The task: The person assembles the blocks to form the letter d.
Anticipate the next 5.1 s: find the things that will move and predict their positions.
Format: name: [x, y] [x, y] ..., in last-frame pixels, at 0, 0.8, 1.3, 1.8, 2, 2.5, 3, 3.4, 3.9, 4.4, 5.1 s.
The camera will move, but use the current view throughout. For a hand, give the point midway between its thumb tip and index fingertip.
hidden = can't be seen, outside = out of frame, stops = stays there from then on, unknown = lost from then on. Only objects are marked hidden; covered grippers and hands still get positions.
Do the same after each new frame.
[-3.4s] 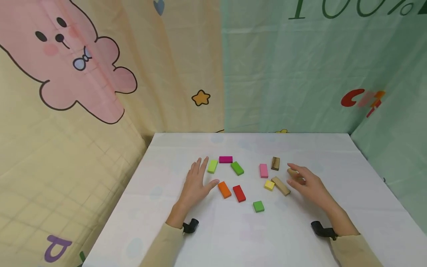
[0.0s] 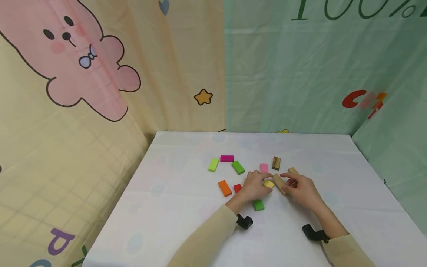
long light wooden block: [280, 184] [272, 180] [264, 183] [259, 186] stops
left hand: [273, 183] [271, 182] [263, 184] [258, 188] stops
right hand: [281, 182] [273, 177] [265, 181] [263, 185] [262, 187] [262, 188] [263, 185] [271, 179] [287, 170] [300, 166] [303, 169]

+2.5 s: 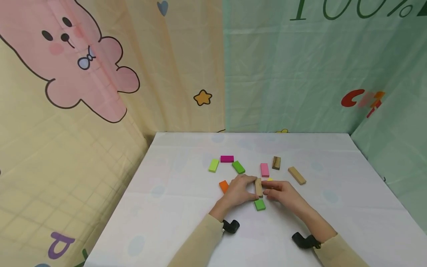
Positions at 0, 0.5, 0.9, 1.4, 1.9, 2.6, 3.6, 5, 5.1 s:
right hand: [263, 188] [264, 185] [272, 179] [287, 169] [300, 165] [304, 168] [300, 176] [298, 173] [298, 171]

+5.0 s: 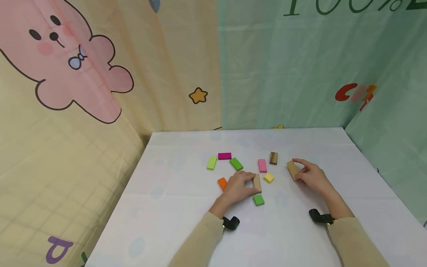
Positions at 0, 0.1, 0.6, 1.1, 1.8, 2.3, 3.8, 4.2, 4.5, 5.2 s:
long light wooden block: [294, 171] [294, 170] [292, 164] [284, 160] [270, 158] [261, 159] [254, 166] stops
right hand: [295, 168] [295, 166] [292, 162] [284, 159] [270, 156] [262, 157] [254, 163] stops

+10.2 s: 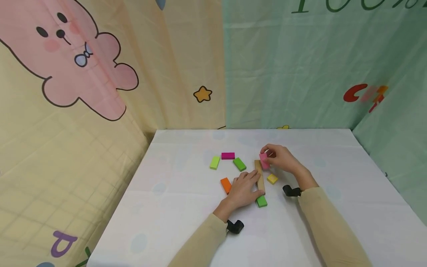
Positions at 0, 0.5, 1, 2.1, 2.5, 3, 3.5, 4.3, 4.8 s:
light pink block: [265, 161] [262, 156] [258, 153] stops
right hand: [262, 157] [260, 152] [256, 149] [254, 152] [254, 153] [254, 152] [257, 151] [269, 151] [274, 155]

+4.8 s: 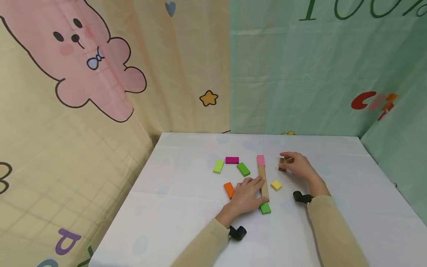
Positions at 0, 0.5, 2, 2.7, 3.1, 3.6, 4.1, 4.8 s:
short brown striped wooden block: [282, 165] [282, 164] [280, 163] [279, 157] [276, 154] [271, 151] [268, 148] [261, 148]
right hand: [279, 160] [281, 163] [278, 162] [277, 156] [275, 154] [269, 151] [266, 147] [259, 147]

